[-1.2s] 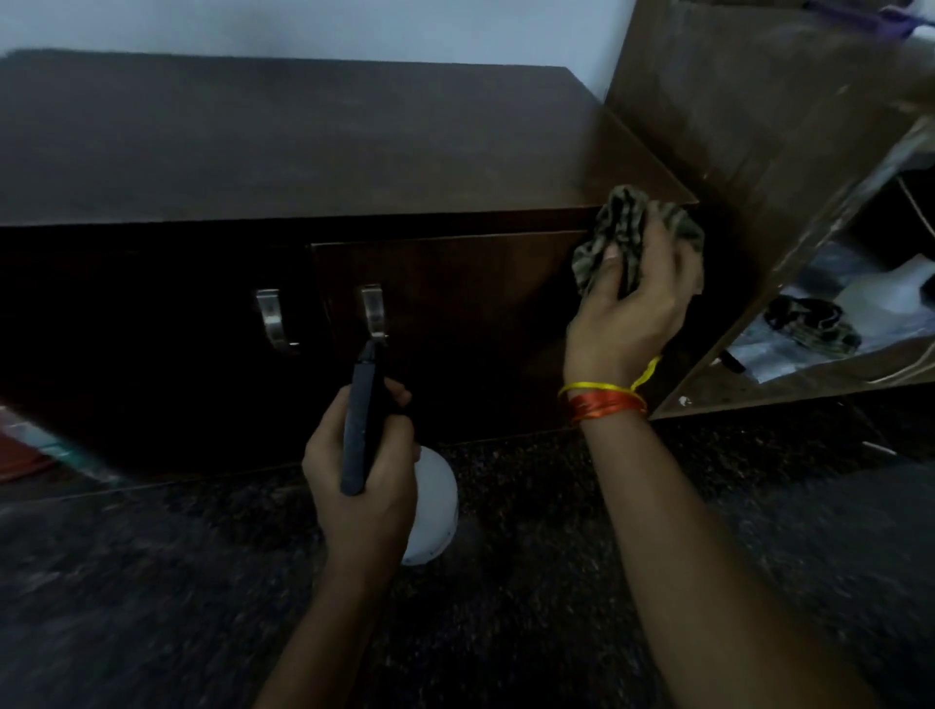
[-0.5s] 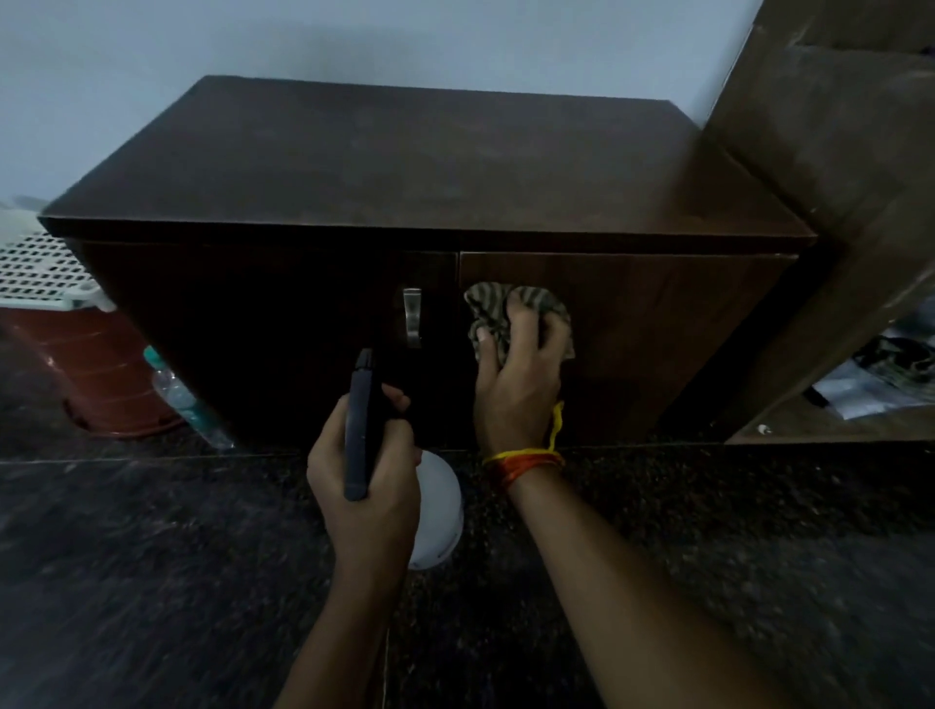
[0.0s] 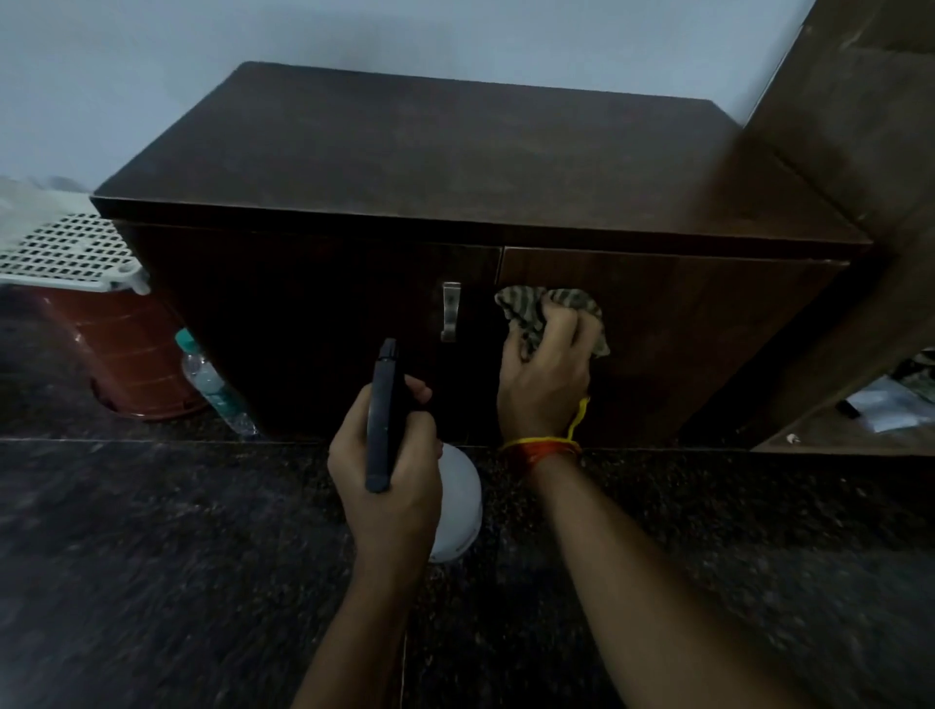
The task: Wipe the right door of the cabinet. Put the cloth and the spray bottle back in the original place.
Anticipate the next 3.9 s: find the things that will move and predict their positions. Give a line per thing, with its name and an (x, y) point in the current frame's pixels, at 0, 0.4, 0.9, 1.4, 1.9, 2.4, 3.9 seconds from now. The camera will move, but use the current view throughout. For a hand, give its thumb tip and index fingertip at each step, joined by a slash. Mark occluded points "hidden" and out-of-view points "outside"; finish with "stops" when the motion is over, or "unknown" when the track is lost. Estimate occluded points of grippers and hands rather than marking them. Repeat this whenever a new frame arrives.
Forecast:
checkered cloth: (549, 317) (523, 371) (450, 349) (450, 357) (452, 285) (433, 65) (43, 151)
white spray bottle with dark nozzle: (430, 472) (423, 469) (357, 467) (367, 471) (352, 389) (192, 126) outside
left hand: (422, 407)/(428, 399) (416, 405)/(425, 393) (353, 398)/(363, 389) (374, 395)/(379, 392) (352, 258)/(372, 255) outside outside
right hand: (513, 334)/(536, 308) (509, 367)/(536, 357) (444, 345)/(464, 329) (449, 368)/(460, 344) (458, 281)/(463, 249) outside (54, 132)/(67, 129)

